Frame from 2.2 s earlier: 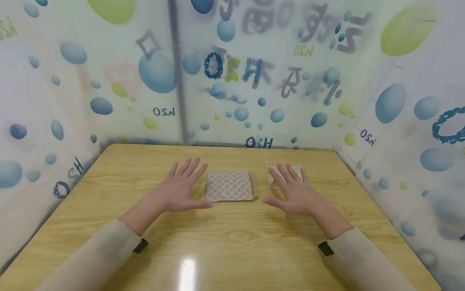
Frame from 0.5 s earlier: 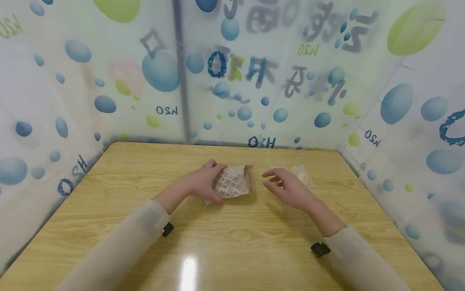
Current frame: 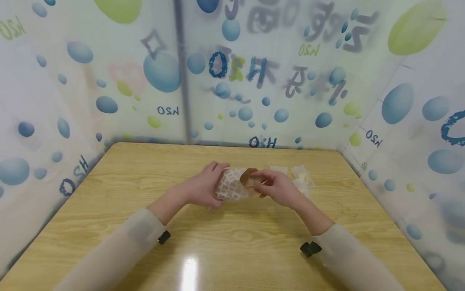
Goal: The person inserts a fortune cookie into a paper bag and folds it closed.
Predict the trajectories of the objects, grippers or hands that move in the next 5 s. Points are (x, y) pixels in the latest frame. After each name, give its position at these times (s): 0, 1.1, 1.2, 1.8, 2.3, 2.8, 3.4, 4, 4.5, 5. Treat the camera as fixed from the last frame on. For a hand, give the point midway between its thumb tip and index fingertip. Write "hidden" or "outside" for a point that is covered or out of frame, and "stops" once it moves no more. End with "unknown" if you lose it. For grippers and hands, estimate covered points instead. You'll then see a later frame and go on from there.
wrapped fortune cookie: (304, 190) (304, 190) (304, 190) (304, 190) (298, 198) (289, 191) (258, 185) (247, 179) (245, 178) (244, 177)
right hand: (248, 182) (267, 179) (278, 178) (297, 191) (294, 195) (284, 184) (259, 176) (249, 174) (248, 175) (242, 179)

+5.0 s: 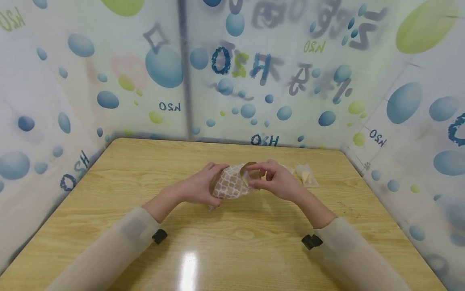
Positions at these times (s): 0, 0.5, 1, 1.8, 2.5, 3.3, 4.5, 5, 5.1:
wrapped fortune cookie: (305, 176) (305, 176) (305, 176) (305, 176) (307, 178) (288, 171) (252, 177) stops
right hand: (244, 177) (242, 179) (261, 168) (304, 169) (303, 174) (288, 166) (251, 173) stops

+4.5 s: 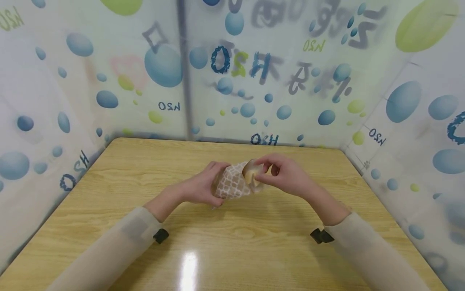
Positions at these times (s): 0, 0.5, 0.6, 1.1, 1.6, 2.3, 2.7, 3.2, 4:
right hand: (251, 172) (255, 170) (253, 172) (249, 173) (251, 177) (279, 170) (279, 173) (276, 178) (279, 173)

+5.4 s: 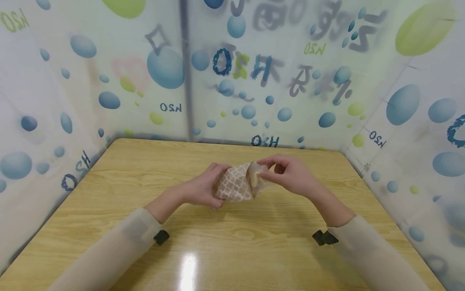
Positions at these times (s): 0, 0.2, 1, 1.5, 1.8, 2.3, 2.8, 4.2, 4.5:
patterned brown paper bag: (236, 184) (236, 183) (237, 180) (237, 180) (237, 179) (238, 180) (239, 179) (238, 172) (237, 169)
left hand: (224, 186) (224, 186) (225, 185) (225, 184) (224, 184) (225, 184) (227, 184) (223, 178) (224, 176)

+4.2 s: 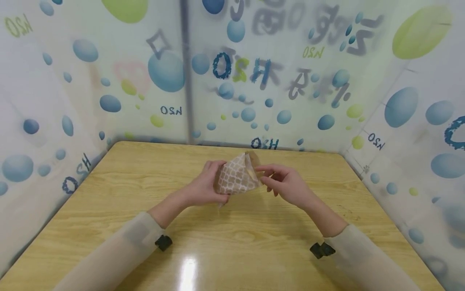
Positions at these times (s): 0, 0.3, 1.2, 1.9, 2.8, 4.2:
patterned brown paper bag: (238, 175) (237, 171) (243, 185) (242, 187) (242, 187) (242, 198)
left hand: (223, 180) (223, 178) (233, 170) (234, 181) stops

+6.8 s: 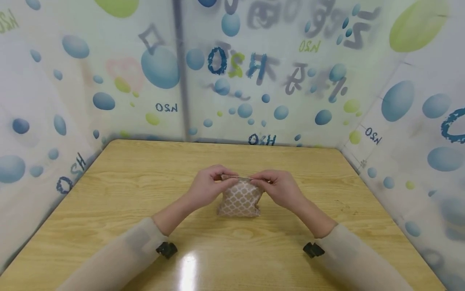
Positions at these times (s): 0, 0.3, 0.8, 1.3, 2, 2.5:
left hand: (233, 180) (229, 180) (223, 178) (224, 176) stops

